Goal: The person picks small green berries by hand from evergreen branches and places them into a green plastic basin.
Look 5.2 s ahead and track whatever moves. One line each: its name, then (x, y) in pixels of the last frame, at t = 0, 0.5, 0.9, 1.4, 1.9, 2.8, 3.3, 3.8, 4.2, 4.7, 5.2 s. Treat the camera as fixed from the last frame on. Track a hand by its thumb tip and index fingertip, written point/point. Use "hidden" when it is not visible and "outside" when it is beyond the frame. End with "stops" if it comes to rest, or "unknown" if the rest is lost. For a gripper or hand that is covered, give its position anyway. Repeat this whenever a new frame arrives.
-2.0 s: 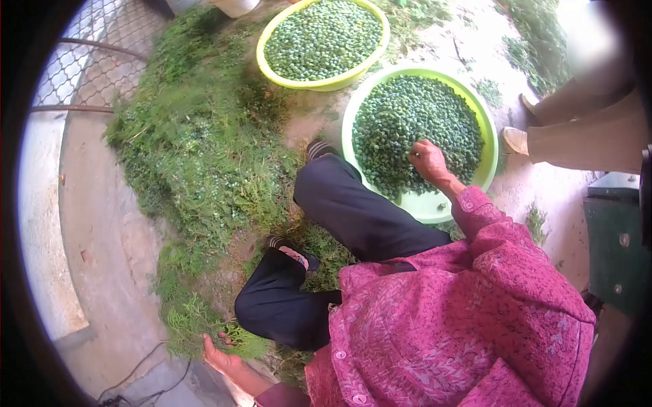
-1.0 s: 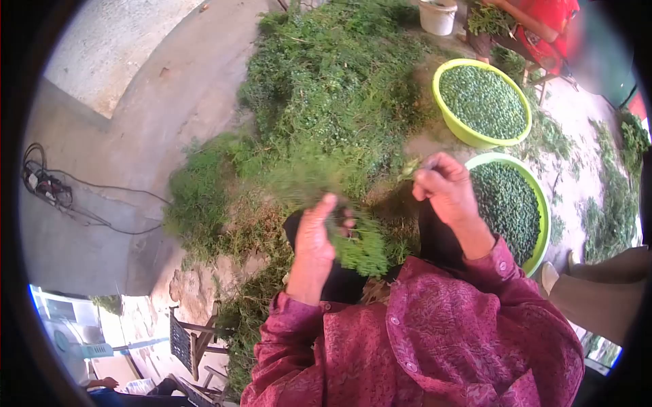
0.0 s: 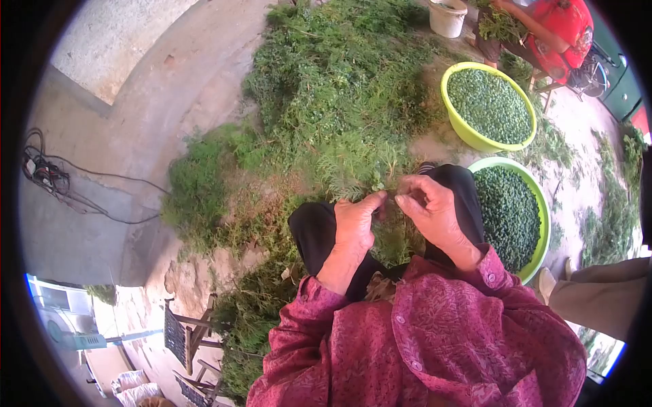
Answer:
bushy evergreen branch: (369, 185) (382, 185) (395, 183) (394, 195) (349, 173) hidden hidden hidden hidden hidden hidden
left hand: (383, 194)/(377, 189) (397, 210)/(392, 188) (405, 209)/(400, 191) (399, 209)/(393, 192) (353, 182)/(345, 176) (331, 203)/(329, 201) (364, 196)/(364, 196) (363, 197)/(365, 196) (365, 196)/(365, 195) (383, 190)/(384, 185) (370, 232)/(371, 230)
right hand: (398, 204)/(404, 178) (393, 212)/(405, 191) (402, 201)/(409, 189) (472, 175)/(467, 176) (514, 217)/(519, 208) (421, 152)/(425, 148) (411, 187)/(409, 187) (409, 200)/(409, 200) (404, 197)/(404, 196) (388, 181)/(393, 189) (390, 175)/(396, 184)

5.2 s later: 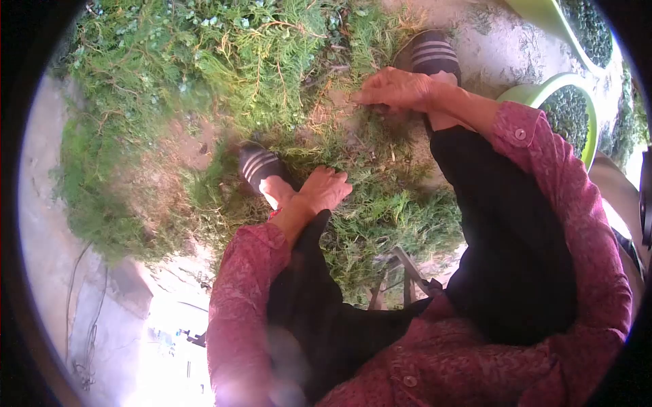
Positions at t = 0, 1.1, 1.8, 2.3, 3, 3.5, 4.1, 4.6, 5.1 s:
evergreen sprig with a bare brown stem: hidden hidden hidden hidden hidden hidden (337, 105) (332, 102) (317, 109)
left hand: (338, 196)/(338, 193) (341, 165)/(343, 166) (358, 153)/(351, 167) (320, 147)/(311, 145) (329, 123)/(321, 124) (326, 120)/(323, 101) (352, 110)/(349, 110) (336, 102)/(336, 102) (316, 104)/(317, 108)
right hand: (353, 97)/(371, 108) (350, 112)/(363, 120) (354, 141)/(348, 139) (360, 136)/(359, 135) (341, 120)/(347, 128) (357, 115)/(357, 118) (364, 72)/(376, 101) (357, 50)/(357, 80) (350, 60)/(340, 49)

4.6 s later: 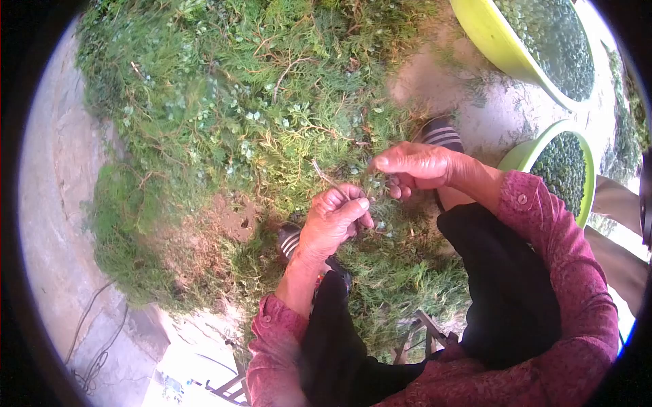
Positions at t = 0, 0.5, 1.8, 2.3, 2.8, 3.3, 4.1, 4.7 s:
evergreen sprig with a bare brown stem: (362, 201) (351, 207) (349, 199) (355, 192) (332, 320) outside outside outside
left hand: (364, 202)/(364, 201) (350, 204)/(351, 206) (323, 176)/(328, 173) (321, 169)/(326, 174) (253, 292)/(262, 271) outside outside outside
right hand: (378, 161)/(379, 181) (374, 172)/(365, 158) (386, 122)/(364, 153) (379, 189)/(373, 171) (391, 351)/(384, 313) unknown

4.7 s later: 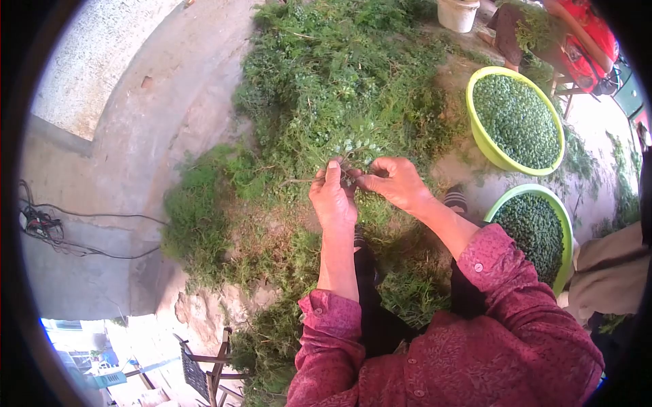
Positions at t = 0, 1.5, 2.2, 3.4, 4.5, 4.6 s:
evergreen sprig with a bare brown stem: (349, 165) (363, 163) (345, 168) (350, 164) (369, 159) (373, 159)
left hand: (334, 163)/(338, 160) (340, 162)/(347, 162) (313, 170)/(322, 165) (319, 168)/(328, 163) (323, 163)/(335, 160) (326, 163)/(340, 163)
right hand: (364, 181)/(372, 181) (379, 173)/(379, 164) (364, 199)/(364, 190) (355, 198)/(350, 197) (517, 193)/(517, 184) (533, 217)/(538, 206)

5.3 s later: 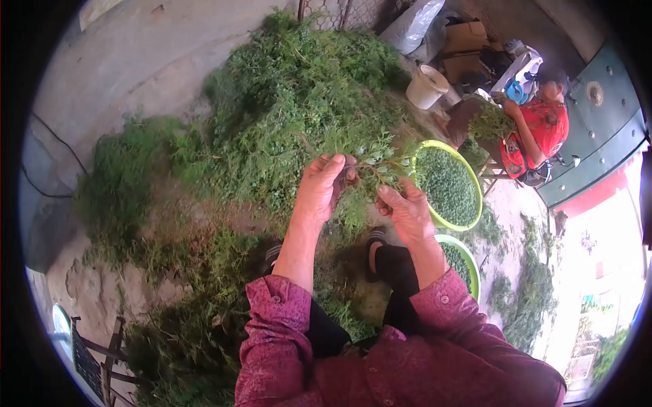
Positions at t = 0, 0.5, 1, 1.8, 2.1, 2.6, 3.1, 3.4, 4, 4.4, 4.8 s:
evergreen sprig with a bare brown stem: (365, 171) (365, 181) (362, 186) (362, 187) (364, 187) (364, 187) (367, 185) (363, 181) (358, 187) (357, 183) (352, 182)
left hand: (340, 155)/(349, 159) (361, 173)/(362, 171) (344, 165)/(346, 164) (347, 168)/(348, 168) (353, 171)/(355, 170) (352, 173)/(353, 172) (353, 172)/(354, 171) (353, 173)/(354, 171) (356, 174)/(355, 173) (342, 168)/(340, 168) (338, 164)/(338, 164)
right hand: (385, 188)/(385, 178) (382, 200)/(379, 199) (378, 221)/(378, 216) (367, 229)/(368, 226) (358, 211)/(366, 200) (376, 204)/(377, 201) (375, 206)/(376, 196) (405, 215)/(401, 213) (367, 203)/(376, 199) (398, 211)/(390, 210) (381, 198)/(382, 195)

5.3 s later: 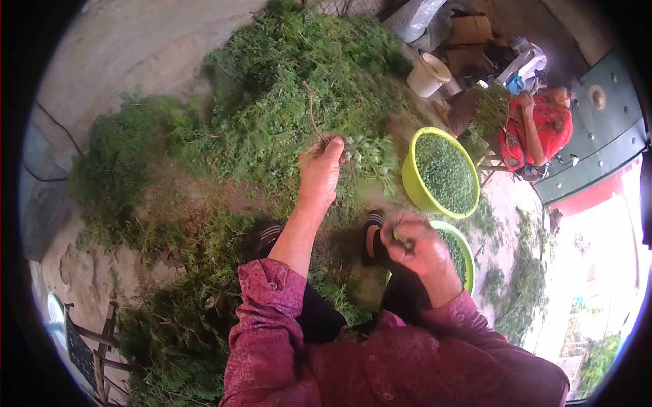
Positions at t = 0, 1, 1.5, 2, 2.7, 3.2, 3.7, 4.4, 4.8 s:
evergreen sprig with a bare brown stem: (354, 158) (367, 168) (374, 186) (367, 177) (368, 186) (370, 210) (374, 216) (376, 209) (371, 209)
left hand: (340, 140)/(341, 137) (357, 149)/(359, 148) (370, 159)/(373, 158) (359, 151)/(361, 147) (364, 158)/(367, 156) (373, 177)/(375, 174) (375, 181)/(378, 175) (379, 179)/(380, 176) (386, 188)/(384, 185)
right hand: (396, 228)/(393, 233) (463, 252)/(467, 250) (393, 201)/(395, 193) (434, 197)/(427, 194) (403, 185)/(410, 188) (400, 190)/(393, 187) (386, 198)/(378, 188) (402, 191)/(397, 186) (425, 221)/(420, 221)

